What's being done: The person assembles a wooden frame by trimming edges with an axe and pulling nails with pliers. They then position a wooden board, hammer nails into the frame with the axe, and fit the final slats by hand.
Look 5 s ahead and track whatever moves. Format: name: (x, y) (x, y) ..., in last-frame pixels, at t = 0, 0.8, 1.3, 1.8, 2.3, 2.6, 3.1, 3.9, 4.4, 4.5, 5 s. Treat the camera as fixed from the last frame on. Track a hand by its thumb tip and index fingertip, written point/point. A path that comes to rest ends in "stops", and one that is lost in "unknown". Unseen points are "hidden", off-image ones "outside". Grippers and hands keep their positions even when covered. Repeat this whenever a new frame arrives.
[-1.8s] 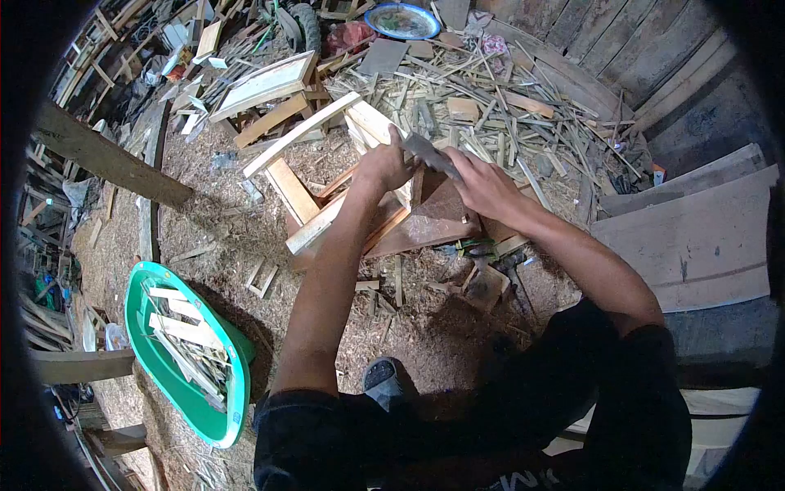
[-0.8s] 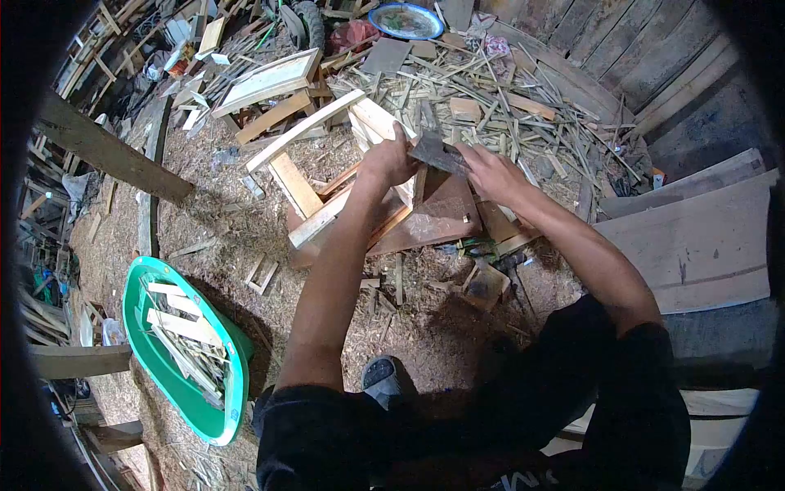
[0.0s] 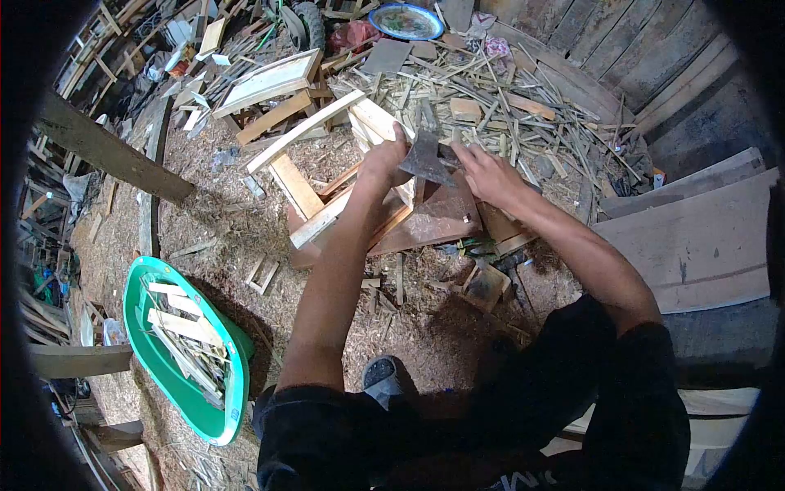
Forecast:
axe with dark handle: (449, 164) (478, 145) (461, 149) (468, 141) (470, 133) (466, 140) (474, 143) (463, 155) (460, 151) (463, 144) (468, 141)
left hand: (410, 164)/(391, 124) (426, 157)/(391, 123) (426, 156)/(391, 124) (426, 155)/(392, 125) (426, 155)/(392, 123) (426, 155)/(390, 124) (425, 156)/(392, 124) (420, 160)/(393, 124) (426, 161)/(394, 127) (425, 157)/(392, 124) (429, 155)/(392, 124)
right hand: (468, 171)/(456, 143) (461, 148)/(466, 126) (452, 156)/(460, 148) (454, 140)/(461, 132) (455, 132)/(464, 127) (454, 142)/(461, 136) (462, 154)/(468, 143) (467, 149)/(457, 133) (464, 157)/(461, 137) (462, 152)/(460, 133) (455, 146)/(460, 139)

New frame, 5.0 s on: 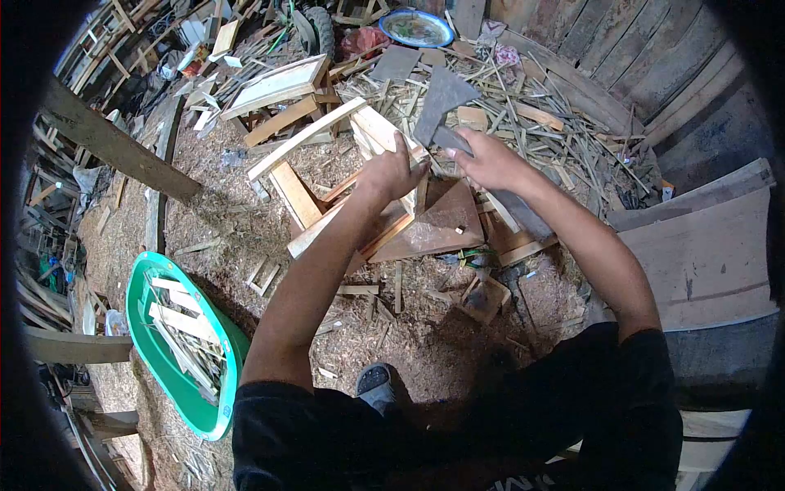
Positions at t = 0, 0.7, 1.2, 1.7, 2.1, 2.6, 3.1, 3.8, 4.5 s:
axe with dark handle: (466, 150) (464, 145) (470, 135) (471, 127) (475, 131) (474, 128) (466, 142) (460, 145) (454, 158)
right hand: (452, 155)/(459, 148) (455, 146)/(459, 129) (458, 136)/(464, 124) (457, 126)/(463, 113) (463, 134)/(469, 126) (461, 133)/(465, 120) (457, 152)/(461, 141) (451, 145)/(457, 139) (450, 163)/(457, 155)

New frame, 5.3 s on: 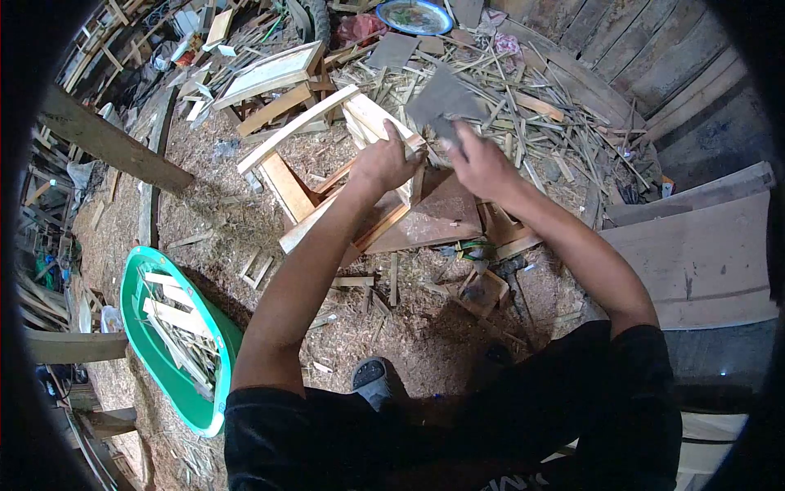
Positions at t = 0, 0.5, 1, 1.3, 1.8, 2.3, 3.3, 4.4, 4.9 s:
two-tier wooden shelf frame: (332, 178) (332, 178) (332, 178) (332, 178) (333, 178) (327, 182) (354, 166) (349, 178) (340, 179)
axe with dark handle: (456, 140) (454, 148) (448, 146) (450, 138) (452, 150) (501, 179) (502, 192) (474, 189) (470, 193)
left hand: (423, 155)/(381, 122) (423, 155)/(380, 122) (423, 154)/(378, 119) (423, 156)/(379, 121) (423, 155)/(376, 119) (408, 158)/(370, 111) (270, 181)/(273, 179) (276, 199)/(277, 198) (412, 202)/(406, 177)
right hand: (447, 144)/(453, 132) (447, 150)/(453, 133) (442, 151)/(446, 136) (443, 150)/(450, 133) (444, 153)/(452, 146) (474, 166)/(483, 157) (475, 166)/(477, 161) (434, 166)/(438, 166) (429, 182)/(436, 171)

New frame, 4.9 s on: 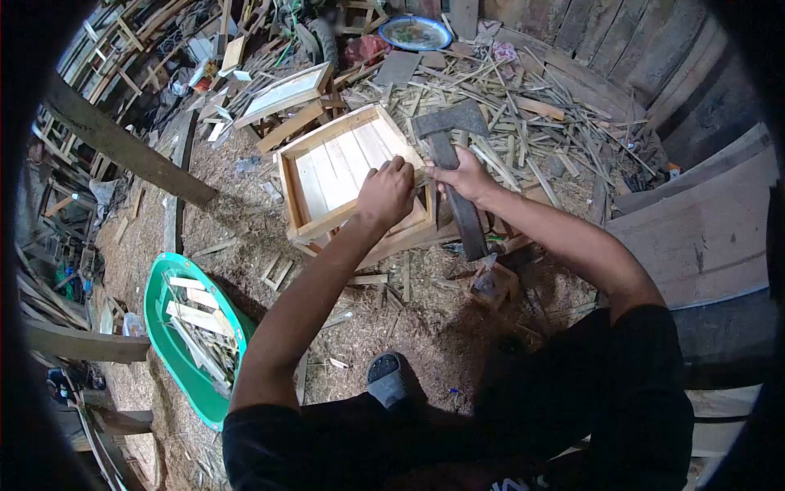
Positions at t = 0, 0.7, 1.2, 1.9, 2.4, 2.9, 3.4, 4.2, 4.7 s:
two-tier wooden shelf frame: (353, 184) (387, 193) (368, 183) (373, 172) (371, 174) (371, 174) (371, 174) (373, 182) (380, 184)
axe with dark handle: (454, 169) (458, 153) (478, 168) (524, 230) (534, 258) stops
yellow and green handled pliers: (474, 246) (474, 246) (474, 246) (474, 246) (474, 246) (468, 247) (490, 206) (460, 201) (465, 215)
left hand: (413, 192)/(406, 170) (374, 162)/(365, 125) (368, 185)/(373, 152) (407, 204)/(413, 163) (463, 253)/(469, 237) (455, 248)/(457, 232) (413, 192)/(414, 170) (425, 229)/(408, 207) (432, 253)/(419, 226)
right hand: (424, 171)/(432, 163) (419, 141)/(410, 129) (447, 145)/(452, 147) (502, 226)/(512, 212) (517, 252)/(521, 239) (484, 255)/(485, 242) (495, 206)/(500, 212) (459, 201)/(452, 206) (470, 213)/(466, 232)

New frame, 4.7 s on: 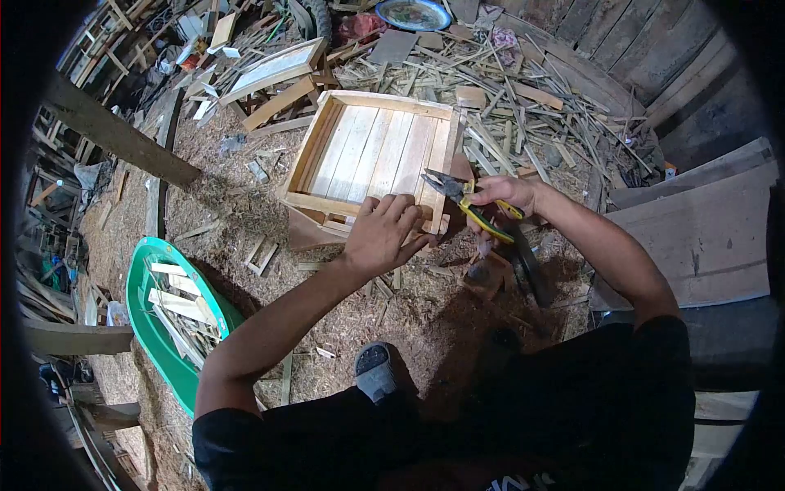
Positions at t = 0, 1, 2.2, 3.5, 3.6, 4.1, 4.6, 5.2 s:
two-tier wooden shelf frame: (373, 164) (363, 160) (366, 153) (371, 150) (372, 148) (370, 146) (367, 143) (362, 144)
yellow and green handled pliers: (466, 201) (448, 177) (446, 160) (437, 93) (438, 91) (438, 87) (434, 96) (436, 122)
left hand: (430, 241)/(418, 212) (420, 217)/(386, 182) (413, 189)/(379, 169) (426, 122)/(386, 122) (426, 118)/(386, 120) (427, 116)/(385, 115) (423, 129)/(384, 127) (422, 156)/(380, 138)
right hand: (472, 200)/(467, 220) (455, 198)/(471, 188) (449, 180)/(470, 165) (461, 103)/(465, 85) (458, 94)/(463, 80) (457, 86)/(459, 77) (454, 119)/(453, 84) (446, 155)/(452, 152)

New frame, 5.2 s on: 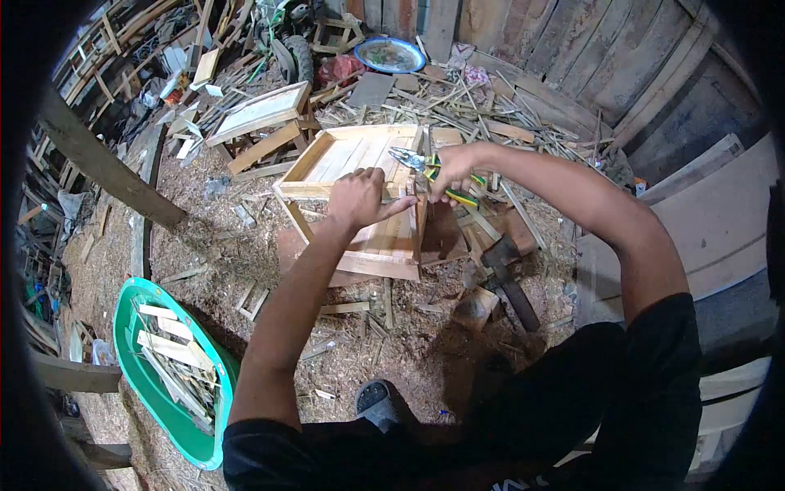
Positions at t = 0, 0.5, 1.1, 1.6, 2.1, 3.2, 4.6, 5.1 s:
two-tier wooden shelf frame: (356, 191) (353, 193) (373, 209) (382, 220) (380, 222) (376, 234) (377, 230) (363, 208)
yellow and green handled pliers: (432, 173) (439, 126) (484, 186) (488, 197) (481, 191) (447, 179) (448, 175) (451, 187)
left hand: (414, 202)/(373, 186) (412, 193)/(371, 184) (395, 256)/(366, 225) (403, 249)/(378, 257) (406, 232)/(389, 225) (414, 267)/(394, 220) (333, 255)/(349, 268) (312, 214)/(316, 212)
right hand: (436, 201)/(441, 197) (454, 138)/(456, 133) (472, 182)/(467, 177) (479, 206)/(473, 203) (483, 203)/(478, 203) (471, 182)/(457, 164) (466, 191)/(465, 172) (470, 209)/(458, 186)

